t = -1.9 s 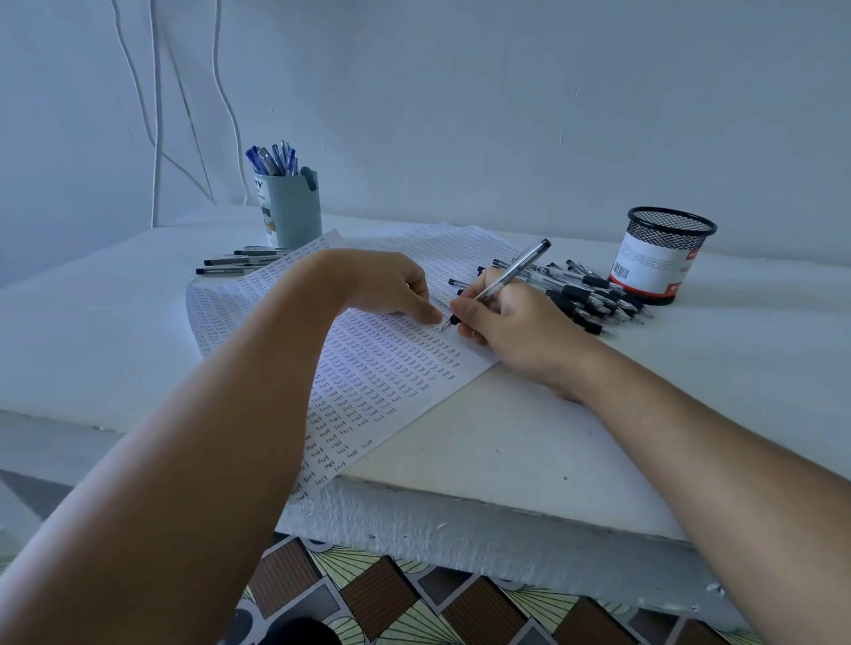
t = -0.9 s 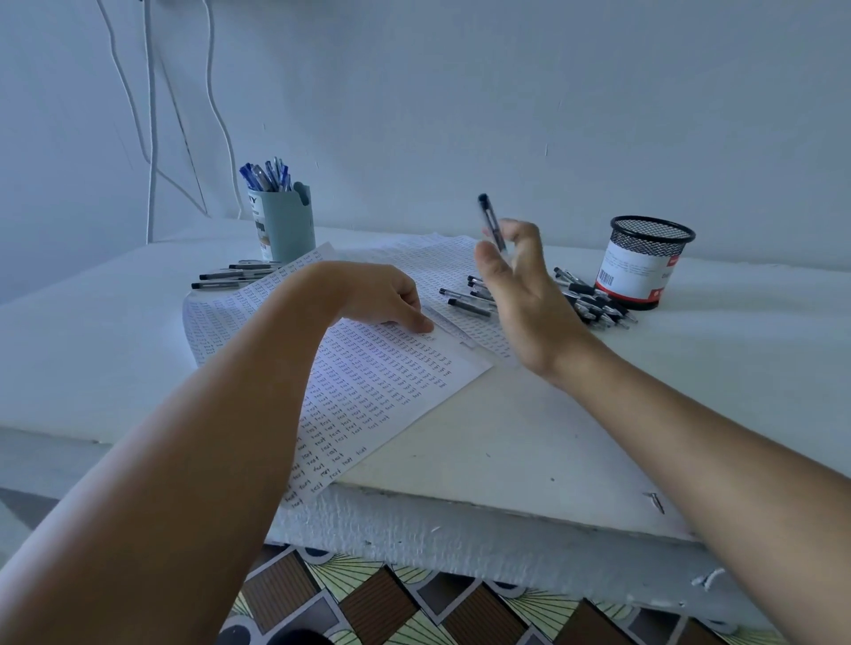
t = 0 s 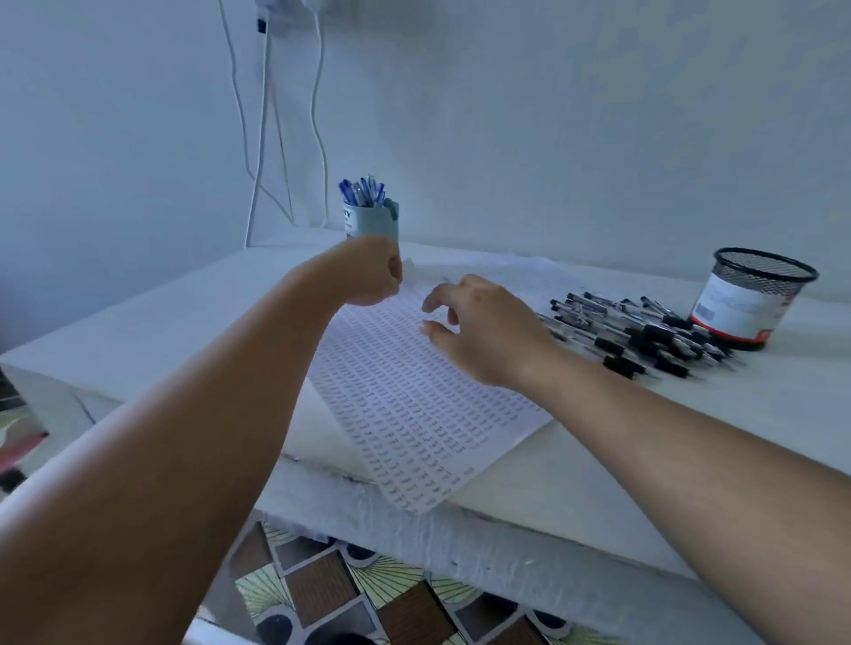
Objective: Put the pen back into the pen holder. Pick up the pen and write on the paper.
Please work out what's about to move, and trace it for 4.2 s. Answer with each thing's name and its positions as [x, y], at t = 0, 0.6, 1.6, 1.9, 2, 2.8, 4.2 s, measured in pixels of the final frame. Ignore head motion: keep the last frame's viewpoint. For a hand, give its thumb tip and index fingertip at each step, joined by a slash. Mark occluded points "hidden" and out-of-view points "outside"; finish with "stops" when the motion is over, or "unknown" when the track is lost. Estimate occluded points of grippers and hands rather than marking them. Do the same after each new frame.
clear pen with black grip: hidden [356, 280] [522, 268] [539, 284] [544, 290] [590, 335] [581, 321]
left hand: [390, 283]/[395, 284] [338, 292]/[337, 294] [463, 265]/[467, 287] [498, 364]/[484, 323] [493, 381]/[484, 323] [499, 343]/[495, 335] [500, 351]/[497, 343]
right hand: [421, 319]/[422, 307] [380, 324]/[409, 322] [494, 250]/[532, 301] [508, 231]/[551, 297] [502, 240]/[557, 305] [535, 346]/[534, 346] [524, 335]/[536, 338]

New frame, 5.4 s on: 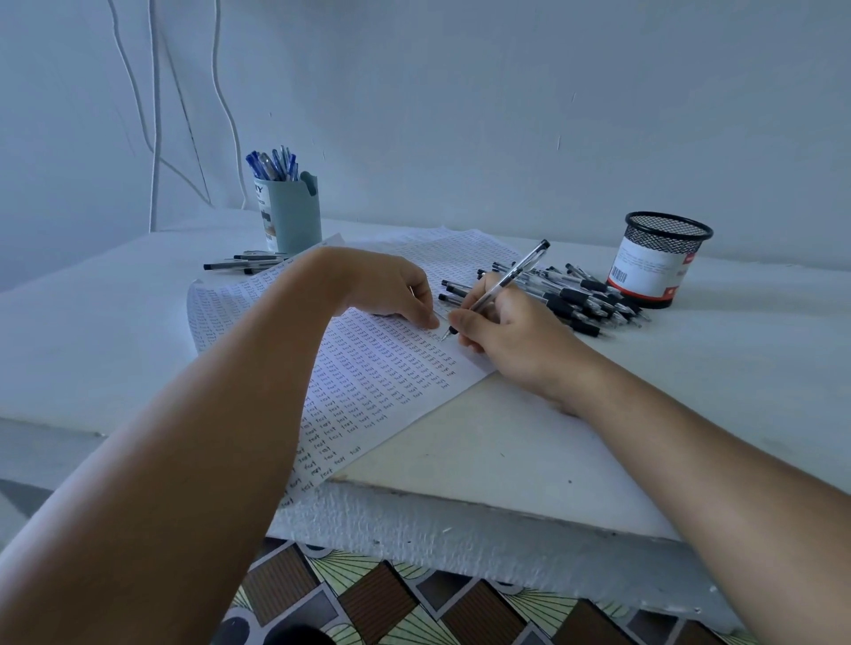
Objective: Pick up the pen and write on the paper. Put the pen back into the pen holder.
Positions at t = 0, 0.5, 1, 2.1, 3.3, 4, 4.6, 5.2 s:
left hand: [437, 327]/[424, 319] [437, 327]/[425, 318] [436, 329]/[424, 318] [436, 328]/[425, 320] [438, 327]/[424, 318] [438, 327]/[422, 319] [248, 254]/[261, 250] [236, 240]/[236, 233]
right hand: [448, 308]/[460, 316] [449, 307]/[459, 314] [452, 308]/[464, 317] [477, 270]/[464, 259] [475, 263]/[474, 290] [489, 284]/[478, 294] [308, 281]/[302, 258] [288, 281]/[302, 228]

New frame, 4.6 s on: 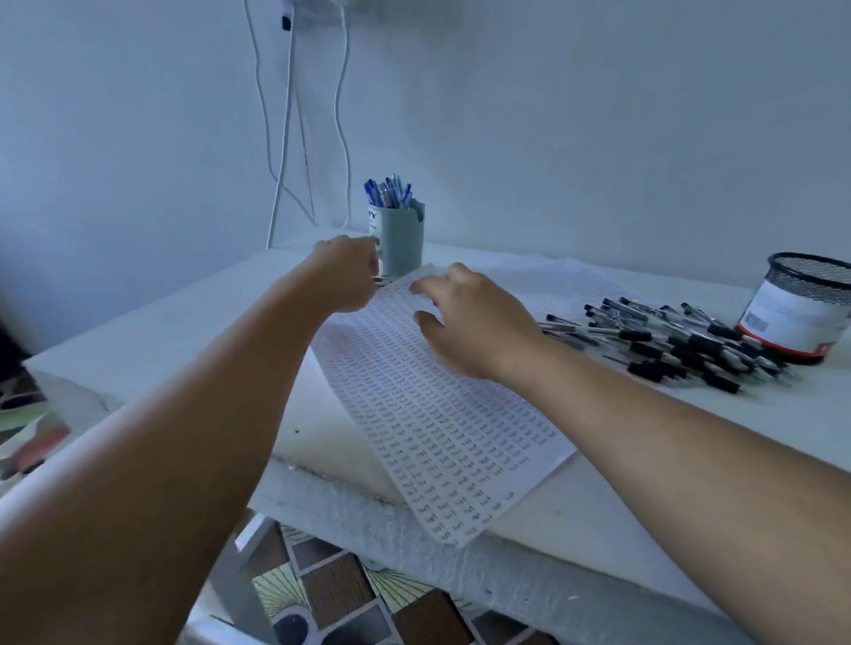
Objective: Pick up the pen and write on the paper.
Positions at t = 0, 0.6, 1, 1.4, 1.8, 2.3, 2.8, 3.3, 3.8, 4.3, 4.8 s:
sheet of paper with rows of handwriting: [425, 388] [425, 388] [425, 388] [425, 388] [424, 372] [424, 370] [429, 374] [431, 377] [437, 385] stops
clear pen with black grip: hidden [358, 259] [448, 246] [577, 295] [645, 285] [634, 336] [614, 343] [624, 343] stops
left hand: [360, 277]/[371, 273] [353, 264]/[353, 258] [480, 278]/[456, 232] [514, 385]/[509, 321] [548, 420]/[512, 334] [532, 365]/[497, 324] [542, 375]/[465, 340] [548, 373]/[509, 348] [543, 366]/[509, 348] stops
right hand: [420, 309]/[412, 285] [399, 306]/[416, 256] [472, 266]/[477, 278] [532, 280]/[593, 327] [611, 252]/[588, 270] [570, 342]/[567, 346] [556, 369]/[569, 370] [564, 351]/[575, 362] [565, 351]/[572, 360] [568, 350]/[575, 361] [572, 346]/[580, 362]

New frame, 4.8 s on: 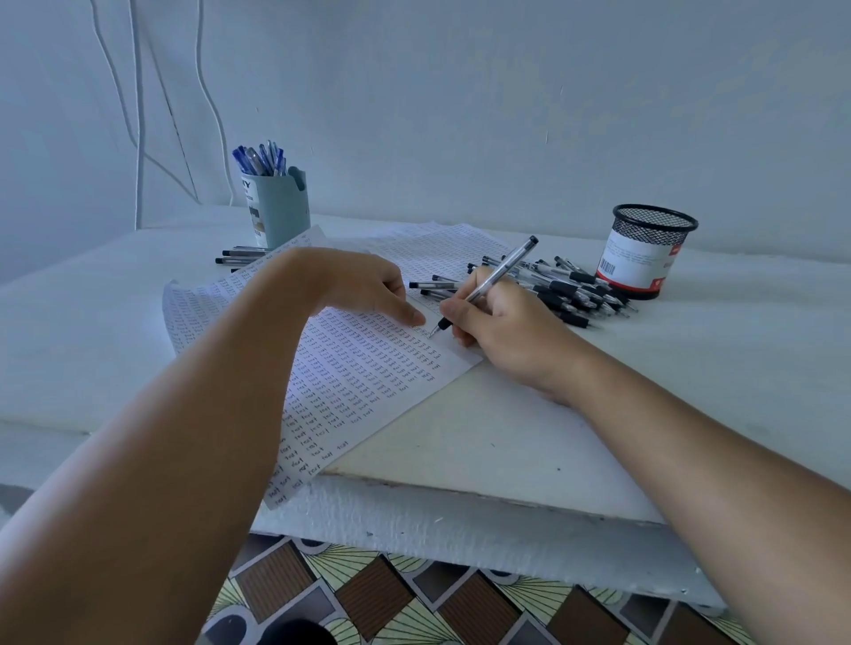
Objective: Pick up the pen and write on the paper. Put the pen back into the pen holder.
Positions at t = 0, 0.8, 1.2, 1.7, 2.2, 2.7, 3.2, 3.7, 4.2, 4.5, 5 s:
sheet of paper with rows of handwriting: [322, 346] [322, 346] [322, 346] [322, 346] [322, 346] [322, 346] [322, 346] [322, 346] [325, 367] [312, 376] [298, 370]
clear pen with black grip: [484, 287] [487, 284] [525, 254] [463, 266] hidden hidden hidden hidden hidden hidden hidden
clear pen with black grip: hidden hidden hidden hidden hidden hidden [279, 198] [457, 190] [451, 209] [475, 236] [453, 263]
left hand: [425, 323]/[395, 311] [425, 323]/[395, 310] [425, 323]/[394, 311] [423, 323]/[394, 310] [303, 246]/[311, 252] [244, 254]/[257, 251] [290, 214]/[287, 194] [372, 276]/[362, 239] [426, 296]/[420, 280] [413, 310]/[372, 294] [385, 363]/[380, 311]
right hand: [442, 298]/[452, 312] [443, 295]/[455, 310] [490, 247]/[488, 258] [449, 251]/[439, 241] [354, 280]/[346, 256] [298, 297]/[309, 290] [322, 246]/[332, 182] [425, 152]/[450, 209] [384, 186]/[434, 226] [477, 192]/[426, 244] [425, 254]/[417, 259]

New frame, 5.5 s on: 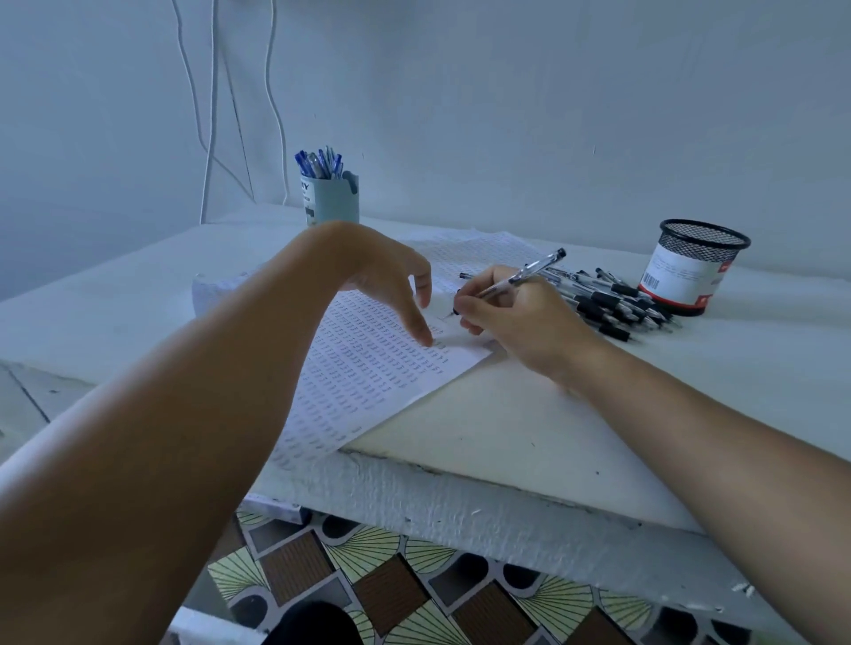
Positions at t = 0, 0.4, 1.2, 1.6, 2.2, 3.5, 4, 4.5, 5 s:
sheet of paper with rows of handwriting: [343, 339] [342, 339] [337, 341] [337, 341] [337, 341] [337, 341] [337, 341] [337, 341] [350, 369]
clear pen with black grip: [505, 283] [506, 286] [498, 288] [499, 289] [500, 286] [481, 247] hidden hidden hidden
left hand: [434, 348]/[424, 307] [435, 328]/[425, 316] [438, 326]/[429, 318] [438, 326]/[429, 317] [437, 327]/[429, 318] [435, 327]/[428, 318] [409, 284]/[409, 277] [277, 250]/[292, 248] [301, 260]/[289, 261]
right hand: [458, 301]/[460, 306] [453, 308]/[461, 309] [451, 308]/[460, 318] [452, 307]/[463, 318] [453, 307]/[465, 318] [475, 241]/[460, 237] [418, 268]/[416, 250] [309, 288]/[332, 292] [329, 287]/[358, 286]

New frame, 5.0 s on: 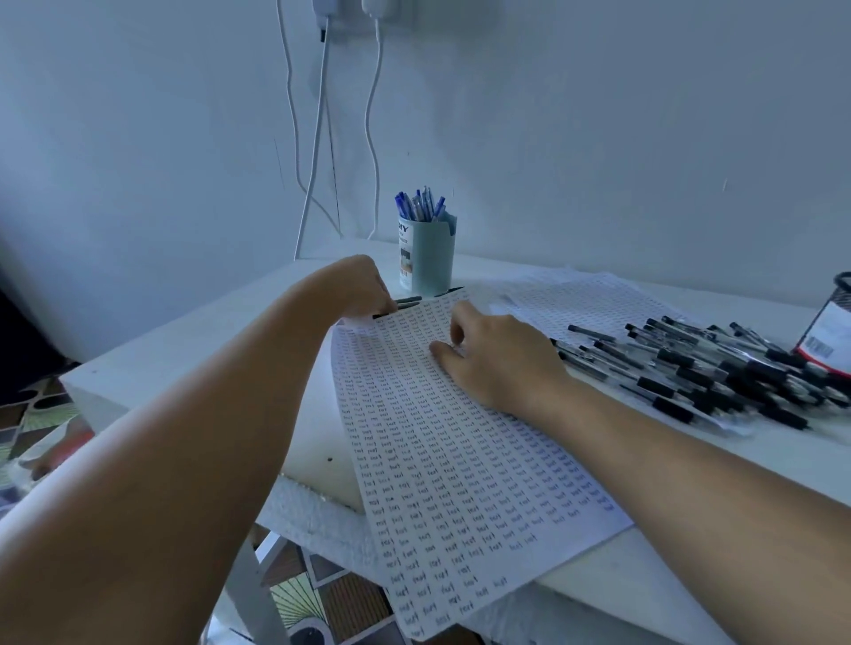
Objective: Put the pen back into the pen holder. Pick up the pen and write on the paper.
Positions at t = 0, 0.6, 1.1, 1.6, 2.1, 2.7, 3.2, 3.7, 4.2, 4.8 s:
sheet of paper with rows of handwriting: [455, 436] [460, 421] [460, 421] [460, 421] [463, 407] [451, 393] [459, 388] stops
clear pen with black grip: hidden [405, 273] [469, 233] [648, 300] [708, 339] [689, 349] [671, 382] [660, 379] stops
left hand: [397, 304]/[382, 303] [394, 259]/[388, 262] [492, 223]/[483, 231] [568, 377]/[547, 346] [579, 411]/[516, 332] [552, 412]/[546, 385] [559, 398]/[539, 379] stops
right hand: [431, 340]/[459, 339] [436, 335]/[457, 292] [504, 267]/[505, 268] [591, 260]/[648, 321] [710, 288]/[612, 339] [607, 352]/[619, 359] [595, 388]/[603, 396] [597, 384]/[603, 403] stops

